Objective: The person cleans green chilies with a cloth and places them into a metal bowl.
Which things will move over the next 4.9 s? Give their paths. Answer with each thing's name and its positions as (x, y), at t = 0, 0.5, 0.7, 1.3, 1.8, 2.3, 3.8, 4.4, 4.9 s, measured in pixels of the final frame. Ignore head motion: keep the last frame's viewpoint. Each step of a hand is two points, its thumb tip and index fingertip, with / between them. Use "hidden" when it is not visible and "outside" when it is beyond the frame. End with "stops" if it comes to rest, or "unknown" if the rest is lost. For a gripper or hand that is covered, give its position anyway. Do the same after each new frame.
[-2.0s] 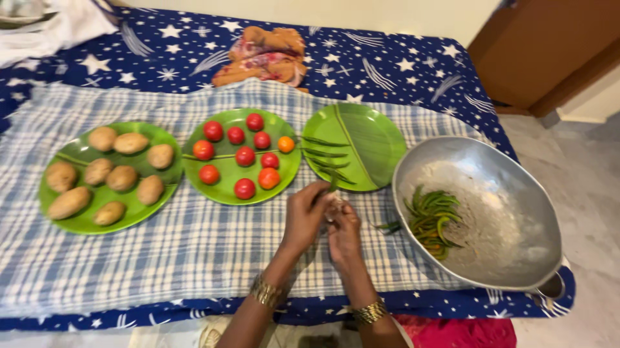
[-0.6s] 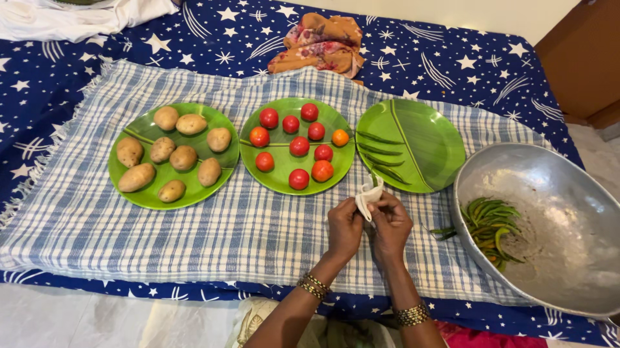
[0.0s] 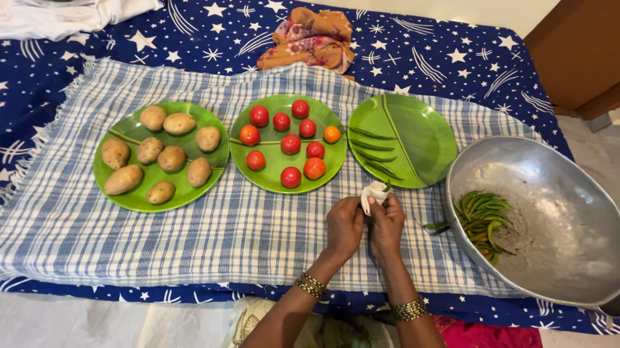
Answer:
small white cloth: (374, 194) (384, 196) (391, 197) (414, 196) (406, 194) (375, 196) (370, 208) (378, 202) (391, 199)
green chili: (382, 190) (380, 198) (380, 208) (385, 203) (361, 178) (383, 192) (385, 196) (385, 188) (384, 196)
left hand: (359, 208)/(362, 204) (373, 211)/(372, 215) (375, 213)/(378, 220) (367, 204)/(370, 220) (357, 195)/(362, 201) (362, 211)/(359, 208) (358, 207)/(364, 217) (363, 211)/(368, 206) (372, 208)/(373, 219)
right hand: (371, 198)/(374, 191) (390, 195)/(389, 189) (400, 196)/(395, 190) (418, 196)/(422, 186) (409, 196)/(410, 186) (371, 201)/(373, 194) (367, 211)/(366, 200) (378, 201)/(375, 195) (391, 196)/(388, 191)

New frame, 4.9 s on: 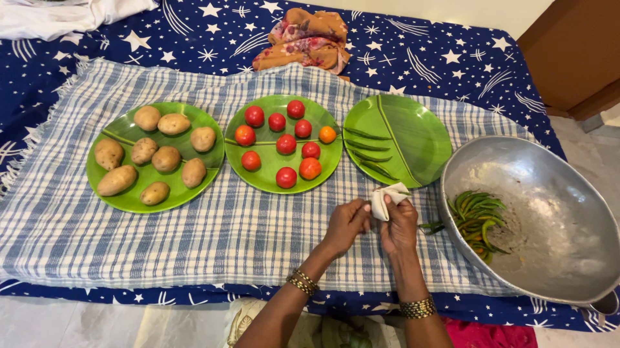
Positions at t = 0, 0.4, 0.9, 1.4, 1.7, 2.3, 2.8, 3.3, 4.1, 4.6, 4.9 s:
small white cloth: (387, 198) (386, 201) (393, 200) (391, 201) (409, 199) (372, 192) (362, 195) (375, 196) (387, 194) (394, 194) (415, 191)
green chili: (380, 196) (380, 202) (379, 211) (369, 202) (369, 195) (376, 179) (363, 178) (382, 189) (367, 208) (368, 206) (369, 200)
left hand: (368, 208)/(370, 219) (370, 216)/(365, 219) (374, 215)/(381, 208) (357, 195)/(358, 191) (353, 194)/(355, 193) (360, 198)/(361, 194) (351, 195)/(352, 191) (354, 209)/(358, 204) (356, 211)/(356, 210) (355, 211)/(353, 212) (347, 206)/(347, 207)
right hand: (388, 196)/(384, 190) (385, 197)/(386, 191) (393, 194)/(392, 190) (395, 195)/(393, 189) (414, 193)/(411, 188) (376, 195)/(371, 187) (352, 220)/(356, 190) (367, 208)/(370, 195) (379, 201)/(382, 193) (384, 200)/(388, 193) (406, 194)/(411, 187)

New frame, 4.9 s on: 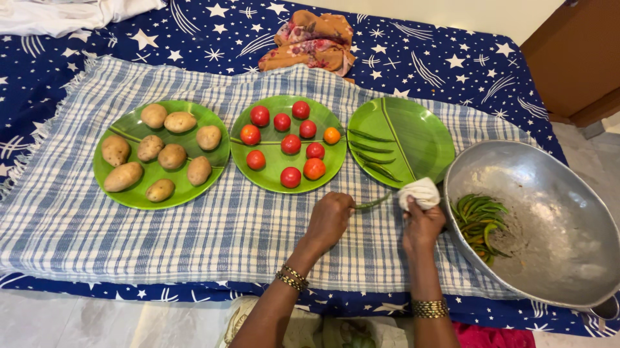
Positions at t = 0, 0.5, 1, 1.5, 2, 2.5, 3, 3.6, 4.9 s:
small white cloth: (418, 193) (375, 201) (381, 205) (381, 205) (383, 204) (392, 202) (401, 201) (386, 203) (387, 196)
green chili: (373, 202) (375, 187) (384, 195) (383, 195) (385, 196) (374, 217) (374, 218) (362, 205) (377, 189)
left hand: (351, 207)/(351, 208) (356, 201)/(358, 197) (362, 212)/(364, 209) (363, 214)/(362, 216) (363, 216)/(362, 217) (365, 221)/(363, 222) (361, 223)/(363, 224) (352, 207)/(354, 207) (366, 206)/(365, 203)
right hand: (409, 196)/(415, 190) (362, 207)/(364, 200) (372, 206)/(373, 200) (373, 205)/(374, 200) (375, 204)/(376, 198) (383, 202)/(385, 197) (392, 200)/(395, 194) (378, 206)/(382, 193) (394, 197)/(388, 192)

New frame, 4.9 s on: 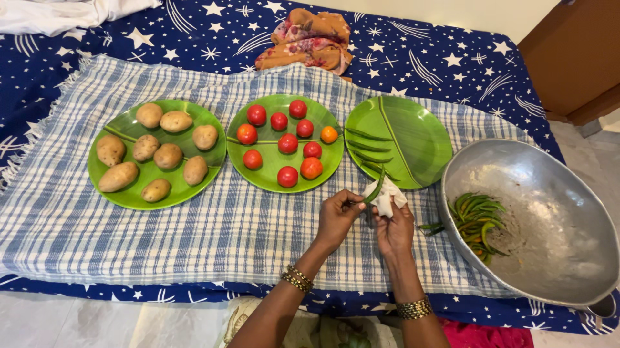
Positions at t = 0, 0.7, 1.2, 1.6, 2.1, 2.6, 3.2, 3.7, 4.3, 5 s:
small white cloth: (386, 195) (371, 190) (372, 191) (388, 194) (414, 195) (361, 202) (353, 200) (344, 208) (339, 201) (334, 209)
green chili: (376, 189) (363, 178) (371, 178) (377, 212) (387, 223) (371, 187) (362, 174) (372, 138) stops
left hand: (364, 206)/(364, 203) (350, 199)/(352, 196) (360, 206)/(356, 206) (370, 221)/(367, 221) (367, 227)/(367, 226) (352, 204)/(354, 202) (342, 181)/(344, 177) (357, 130)/(359, 128) (487, 173)/(499, 171) (465, 184)/(462, 184)
right hand: (393, 197)/(387, 191) (367, 205)/(366, 189) (366, 202)/(365, 195) (386, 198)/(385, 193) (410, 196)/(414, 190) (363, 208)/(364, 197) (349, 212)/(351, 206) (345, 214)/(349, 206) (339, 217)/(347, 206) (335, 217)/(340, 210)

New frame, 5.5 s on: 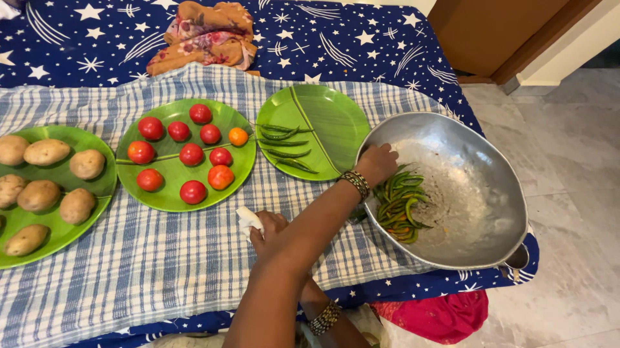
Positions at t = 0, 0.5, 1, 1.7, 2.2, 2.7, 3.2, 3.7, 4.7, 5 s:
small white cloth: (248, 220) (249, 223) (251, 221) (272, 201) (269, 199) (285, 198) (309, 192) (329, 188) (284, 200) (294, 200)
green chili: (399, 168) (404, 167) (415, 157) (260, 197) (267, 185) (284, 188) (288, 214) (291, 216) (276, 191) (287, 193)
left hand: (388, 171)/(389, 170) (393, 174)/(390, 174) (413, 166)/(408, 155) (252, 217)/(251, 213) (254, 220)/(258, 212) (269, 221)/(268, 219) (273, 224)/(274, 223) (268, 224)/(269, 222) (256, 219)/(259, 214) (269, 225)/(272, 221)
right hand: (251, 230)/(258, 216) (251, 231)/(258, 218) (250, 228)/(253, 221) (283, 208)/(272, 199) (264, 209)/(263, 198) (283, 203)/(283, 194) (308, 194)/(310, 185) (328, 191)/(332, 184) (275, 207)/(278, 200) (287, 202)/(291, 194)

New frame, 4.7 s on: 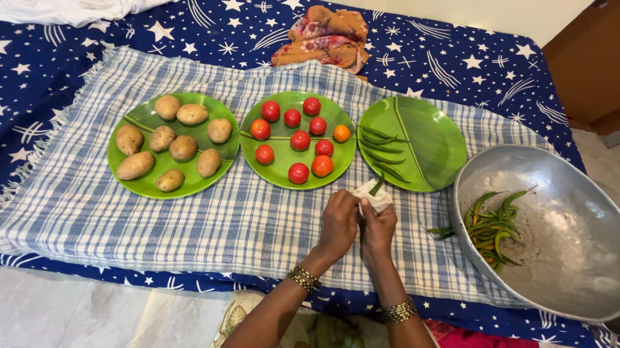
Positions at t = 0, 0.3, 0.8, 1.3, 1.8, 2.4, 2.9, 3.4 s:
small white cloth: (375, 195) (383, 198) (403, 197) (420, 197) (397, 198) (383, 206) (420, 204) (405, 199)
green chili: (378, 185) (387, 189) (383, 212) (390, 213) (372, 183) (385, 186) (392, 231) (365, 181)
left hand: (353, 206)/(357, 202) (363, 214)/(368, 211) (367, 220)/(370, 219) (370, 218)/(369, 218) (363, 203)/(365, 198) (369, 217)/(372, 213) (377, 240)/(376, 239) (359, 200)/(359, 199)
right hand: (366, 200)/(368, 195) (377, 198)/(381, 192) (397, 196)/(405, 186) (417, 194)/(424, 189) (390, 198)/(399, 187) (377, 200)/(378, 190) (413, 196)/(417, 191) (402, 197)/(407, 187)

